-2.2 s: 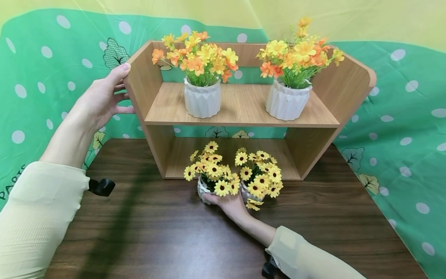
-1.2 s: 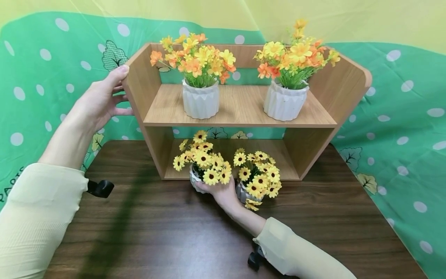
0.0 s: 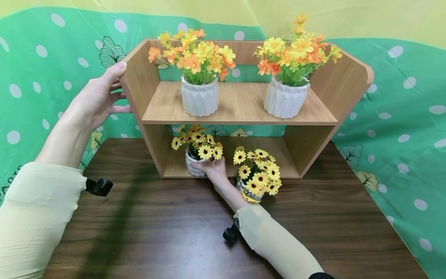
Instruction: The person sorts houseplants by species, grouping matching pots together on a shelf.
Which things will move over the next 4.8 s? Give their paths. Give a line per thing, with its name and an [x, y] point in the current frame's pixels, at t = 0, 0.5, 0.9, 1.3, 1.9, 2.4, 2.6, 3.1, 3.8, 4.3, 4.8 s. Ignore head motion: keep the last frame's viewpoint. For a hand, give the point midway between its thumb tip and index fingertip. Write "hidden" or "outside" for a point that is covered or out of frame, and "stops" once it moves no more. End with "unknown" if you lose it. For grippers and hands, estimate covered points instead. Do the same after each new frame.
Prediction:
right hand: [204, 157] [205, 155] [205, 159] [203, 156] [205, 155] [207, 158] [209, 160] [210, 169] [210, 189] [219, 211] [243, 226]

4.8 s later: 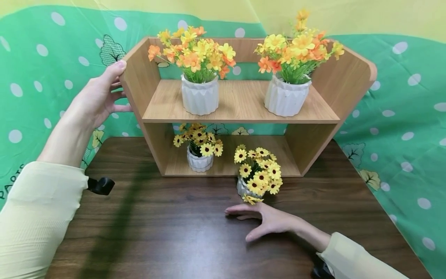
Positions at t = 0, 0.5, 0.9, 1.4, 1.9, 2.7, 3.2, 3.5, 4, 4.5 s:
white pot of dark-centered yellow daisies: [256, 175] [256, 175] [256, 175] [256, 175] [256, 175] [257, 175] [260, 172] [261, 170] [269, 162] [271, 154]
right hand: [244, 224] [273, 212] [285, 202] [282, 185] [270, 182] [267, 180] unknown

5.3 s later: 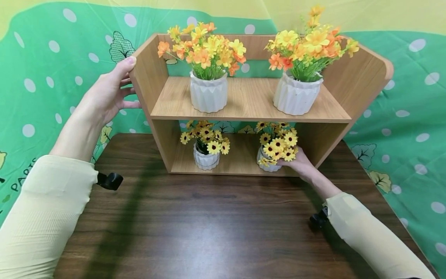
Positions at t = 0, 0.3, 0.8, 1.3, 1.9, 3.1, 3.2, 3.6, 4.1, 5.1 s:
right hand: [285, 152] [283, 151] [284, 152] [284, 153] [283, 153] [284, 153] [284, 153] [284, 153] [284, 152] [296, 151]

